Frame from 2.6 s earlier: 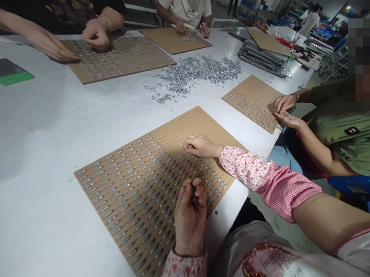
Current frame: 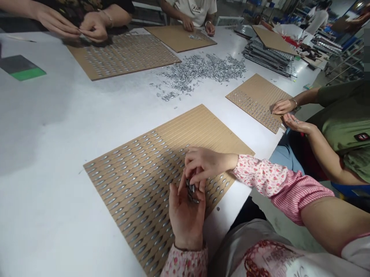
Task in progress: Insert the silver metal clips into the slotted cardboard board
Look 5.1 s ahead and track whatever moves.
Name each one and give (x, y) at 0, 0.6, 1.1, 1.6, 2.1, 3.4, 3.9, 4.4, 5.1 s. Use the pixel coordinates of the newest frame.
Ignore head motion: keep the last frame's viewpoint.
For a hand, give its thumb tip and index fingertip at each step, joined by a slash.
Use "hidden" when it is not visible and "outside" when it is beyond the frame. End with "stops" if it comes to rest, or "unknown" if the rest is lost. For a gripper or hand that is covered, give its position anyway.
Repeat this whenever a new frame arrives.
handful of silver metal clips: (193, 192) (192, 194) (190, 192) (196, 196) (195, 196) (209, 223) (223, 226) stops
left hand: (173, 184)/(187, 173) (186, 186)/(187, 172) (168, 186)/(184, 169) (174, 184)/(189, 179) (189, 185)/(190, 175) (205, 218)/(206, 204) (220, 218)/(222, 205) (219, 213)/(221, 202) (218, 212)/(221, 202)
right hand: (189, 183)/(188, 178) (179, 146)/(177, 147) (178, 157)/(178, 157) (189, 188)/(188, 190) (183, 141)/(186, 142) (216, 162)/(212, 148) (221, 195)/(215, 170) (222, 197)/(214, 173) (217, 194)/(209, 165)

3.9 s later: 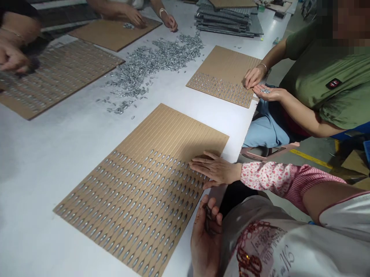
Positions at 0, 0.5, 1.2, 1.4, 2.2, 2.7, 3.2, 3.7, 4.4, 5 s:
right hand: (203, 190)/(190, 168) (204, 192)/(190, 171) (196, 191)/(184, 166) (195, 192)/(182, 166) (191, 190)/(178, 166) (184, 185)/(170, 161) (179, 181)/(168, 158) (182, 170)/(169, 151) (209, 190)/(194, 170) (205, 194)/(193, 173)

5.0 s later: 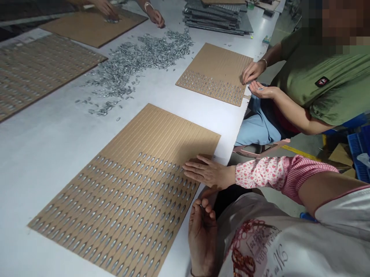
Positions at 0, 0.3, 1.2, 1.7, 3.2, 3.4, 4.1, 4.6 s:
handful of silver metal clips: (205, 218) (202, 209) (208, 206) (210, 205) (207, 199) (209, 197) (207, 198) (205, 199)
left hand: (199, 205)/(199, 202) (196, 199)/(198, 198) (205, 194)/(205, 188) (207, 193)/(209, 189) (205, 190)/(205, 184) (209, 193)/(206, 183) (204, 188)/(204, 188) (205, 193)/(201, 186)
right hand: (199, 195)/(185, 175) (201, 193)/(196, 183) (203, 167)/(205, 168) (202, 169)/(202, 169) (203, 167)/(206, 165) (204, 162)/(207, 161) (208, 189)/(206, 186) (207, 155)/(207, 157)

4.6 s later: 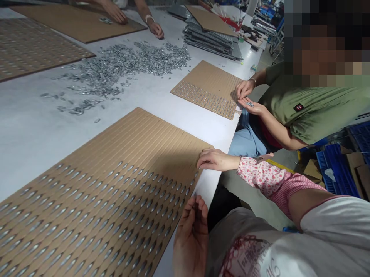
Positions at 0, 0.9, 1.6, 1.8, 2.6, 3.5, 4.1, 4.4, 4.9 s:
handful of silver metal clips: (195, 218) hidden hidden (195, 218) (193, 202) (196, 203) (194, 204) (194, 204) (198, 205)
right hand: (200, 167)/(199, 169) (194, 216)/(194, 209) (203, 160)/(202, 162) (204, 158)/(203, 160) (204, 159)/(203, 158) (205, 153)/(206, 152) (195, 226)/(195, 218) (208, 146)/(208, 147) (207, 147)/(210, 148)

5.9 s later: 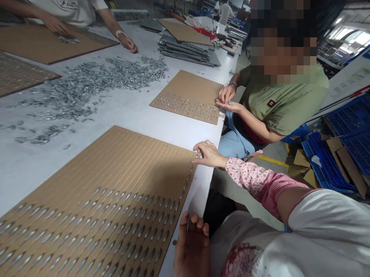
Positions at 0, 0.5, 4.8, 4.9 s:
handful of silver metal clips: (189, 224) (190, 224) hidden (168, 265)
right hand: (192, 163)/(195, 152) (189, 172)/(192, 151) outside (154, 264)/outside

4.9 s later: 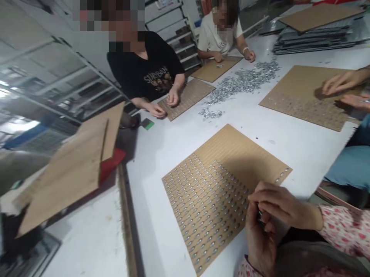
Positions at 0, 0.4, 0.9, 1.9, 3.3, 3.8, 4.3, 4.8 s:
handful of silver metal clips: (262, 218) (263, 229) (273, 226) (271, 220) (272, 217) (277, 217) stops
left hand: (256, 201)/(258, 200) (258, 214)/(257, 209) (269, 211)/(272, 212) (267, 204)/(272, 203) (270, 202)/(271, 199) (272, 204)/(276, 207) (273, 205)/(273, 204) (274, 202)/(274, 204)
right hand: (263, 206)/(251, 202) (264, 178)/(261, 178) (258, 188)/(260, 189) (268, 182)/(268, 183) (271, 178)/(271, 179) (270, 176)/(271, 177) (267, 179)/(269, 180) (277, 204)/(273, 198)

